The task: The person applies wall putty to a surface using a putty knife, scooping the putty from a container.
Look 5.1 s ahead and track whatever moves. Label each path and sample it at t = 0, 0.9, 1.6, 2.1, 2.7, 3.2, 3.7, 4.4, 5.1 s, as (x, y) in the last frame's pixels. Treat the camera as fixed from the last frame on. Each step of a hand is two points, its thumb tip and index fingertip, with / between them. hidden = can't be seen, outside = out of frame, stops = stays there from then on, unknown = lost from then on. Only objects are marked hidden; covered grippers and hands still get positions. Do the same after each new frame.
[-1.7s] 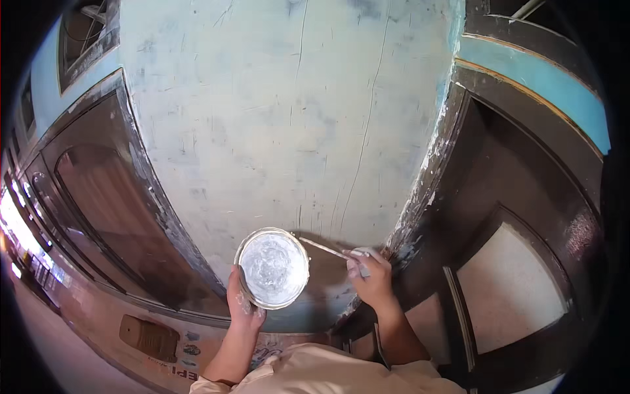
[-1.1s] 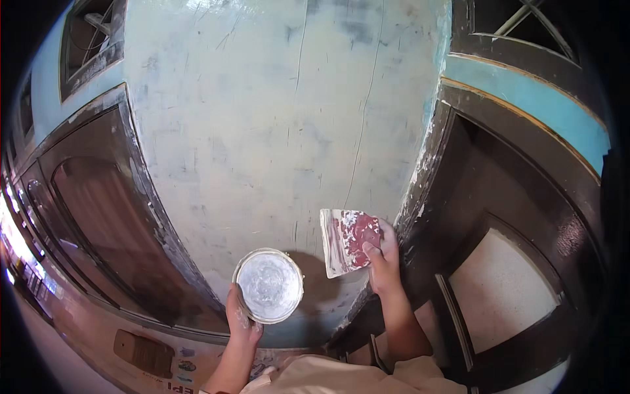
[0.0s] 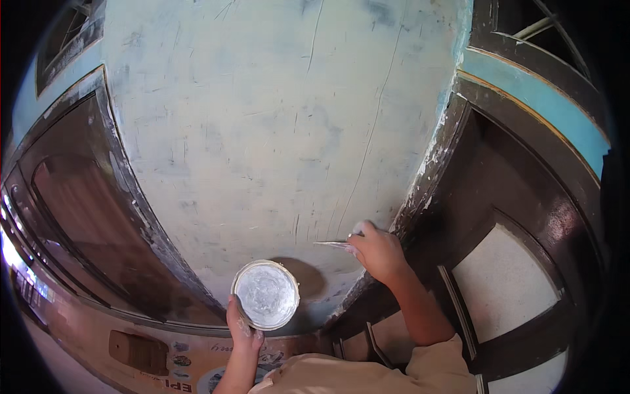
red putty knife: (338, 244) (330, 234) (346, 166) (370, 83) outside outside (341, 17) outside outside
right hand: (353, 249)/(353, 243) (342, 234)/(346, 226) (365, 158)/(371, 146) (381, 68)/(392, 55) outside unknown

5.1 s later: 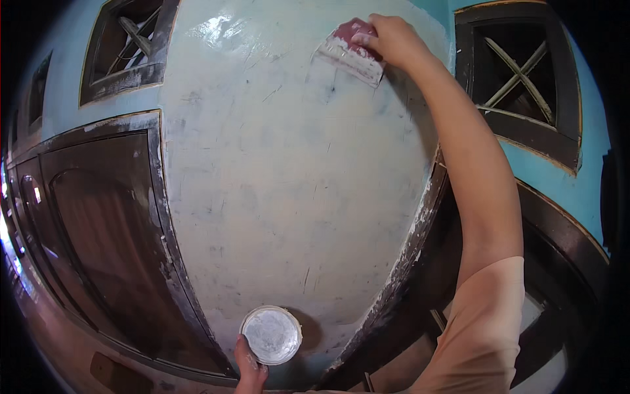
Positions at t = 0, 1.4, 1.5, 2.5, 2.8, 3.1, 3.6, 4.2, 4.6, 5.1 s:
round white putty container: (271, 335) (274, 333) (274, 333) (255, 338) (258, 337) (253, 334) (258, 336) (242, 338) (249, 336) (242, 341)
red putty knife: (352, 51) (341, 32) (267, 134) (286, 27) (298, 60) (332, 16) (203, 136) (251, 13) (221, 221) (264, 25)
left hand: (239, 336)/(253, 327) (242, 331)/(257, 325) (243, 332)/(257, 325) (221, 338)/(234, 332) (225, 336)/(239, 329) (218, 336)/(231, 329) (225, 336)/(239, 329) (210, 338)/(223, 332) (216, 335)/(231, 329) (209, 339)/(223, 332)
right hand: (355, 38)/(374, 30) (350, 19)/(361, 10) (275, 109)/(286, 90) (290, 5)/(304, 3) (299, 38)/(315, 33) (328, 1)/outside (215, 109)/(224, 96) (261, 2)/outside (234, 208)/(238, 202) (276, 18)/(287, 10)

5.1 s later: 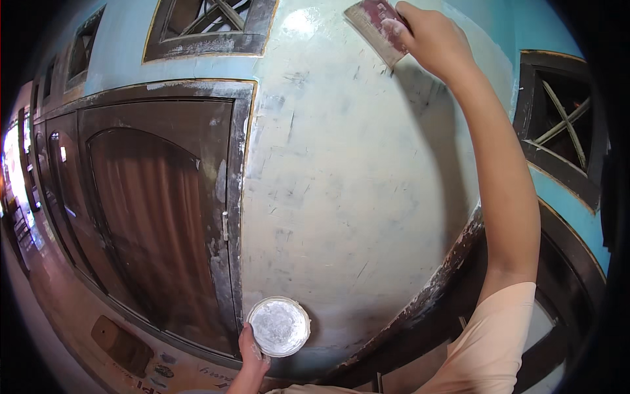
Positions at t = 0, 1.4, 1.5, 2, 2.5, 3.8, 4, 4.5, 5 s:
round white putty container: (279, 327) (284, 336) (286, 335) (291, 338) (320, 306) (338, 309) (334, 309) (324, 314) (321, 326)
red putty knife: (379, 29) (340, 235) (357, 209) (426, 192) (376, 292) (392, 303) (385, 302) (386, 299) (380, 317)
left hand: (246, 323)/(260, 317) (253, 329)/(267, 326) (254, 329)/(268, 326) (257, 329)/(271, 326) (285, 300)/(295, 294) (309, 323)/(303, 303) (308, 325)/(301, 304) (291, 313)/(296, 303) (289, 318)/(297, 315)
right hand: (394, 27)/(402, 22) (361, 230)/(364, 228) (380, 199)/(383, 197) (438, 209)/(438, 208) (397, 299)/(393, 289) (411, 304)/(411, 291) (406, 304)/(405, 291) (403, 308)/(400, 300) (391, 321)/(392, 314)

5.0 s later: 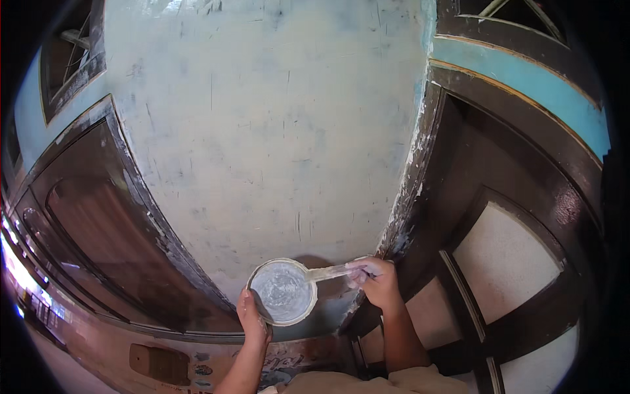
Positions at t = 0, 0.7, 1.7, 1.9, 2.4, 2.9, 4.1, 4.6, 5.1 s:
round white putty container: (282, 292) (287, 305) (300, 336) (306, 335) (311, 332) (313, 326) (312, 329) (296, 336) (301, 332)
red putty knife: (335, 272) (375, 239) (354, 235) (360, 224) (347, 220) (346, 216) (364, 228) (361, 223) (365, 220)
left hand: (245, 292)/(256, 286) (251, 303)/(262, 298) (266, 335)/(276, 330) (275, 336)/(282, 330) (280, 333)/(287, 327) (283, 326)/(292, 322) (280, 325)/(289, 322) (268, 335)/(277, 329) (271, 330)/(280, 324)
right hand: (349, 274)/(349, 266) (372, 253)/(367, 254) (349, 247)/(339, 247) (354, 241)/(343, 241) (359, 231)/(352, 237) (361, 227)/(353, 233) (355, 243)/(347, 246) (354, 239)/(345, 242) (357, 239)/(347, 243)

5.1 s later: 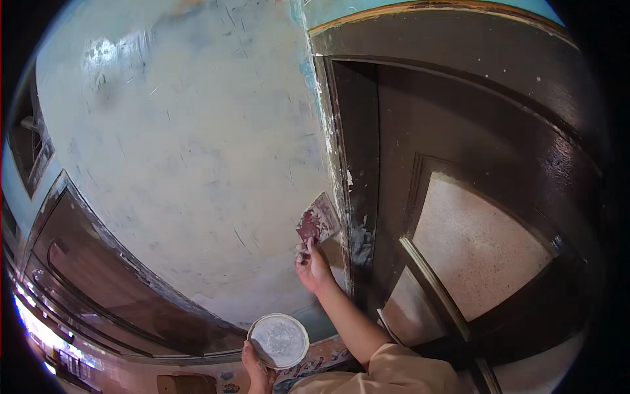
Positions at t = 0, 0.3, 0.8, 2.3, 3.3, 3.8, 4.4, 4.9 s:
round white putty container: (278, 341) (278, 341) (281, 341) (287, 339) (275, 337) (271, 329) stops
red putty knife: (318, 220) (302, 234) (308, 243) (312, 270) (297, 256) (284, 243) (278, 247) (283, 255)
left hand: (245, 342)/(257, 335) (245, 344)/(256, 337) (247, 343)/(259, 337) (255, 340)/(267, 336) (244, 333)/(258, 328) (241, 326)/(254, 321) stops
right hand: (312, 241)/(304, 247) (303, 250)/(298, 257) (321, 248)/(318, 254) (324, 275)/(322, 283) (311, 266)/(309, 274) (298, 254)/(296, 264) (291, 257)/(290, 268) (294, 263)/(293, 274)

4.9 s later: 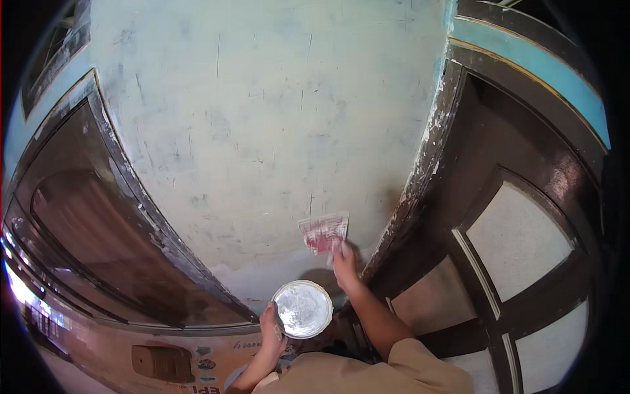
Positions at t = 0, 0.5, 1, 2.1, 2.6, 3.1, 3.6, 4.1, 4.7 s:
round white putty container: (301, 309) (300, 304) (285, 290) (257, 272) (252, 271) (246, 271) (245, 275) (249, 287) (256, 293)
red putty knife: (324, 231) (330, 226) (341, 223) (317, 262) (311, 274) (304, 283) (324, 253) (335, 257) (346, 220)
left hand: (268, 304)/(279, 301) (267, 298)/(278, 294) (249, 287)/(262, 281) (227, 266)/(246, 253) (224, 269)/(240, 258) (222, 274)/(234, 263) (217, 279)/(231, 267) (222, 289)/(235, 277) (228, 293)/(243, 282)
right hand: (336, 242)/(331, 252) (343, 235)/(336, 246) (353, 232)/(347, 240) (339, 272)/(331, 262) (334, 281)/(324, 271) (327, 286)/(317, 278) (347, 258)/(338, 264) (368, 254)/(352, 245) (358, 228)/(355, 212)

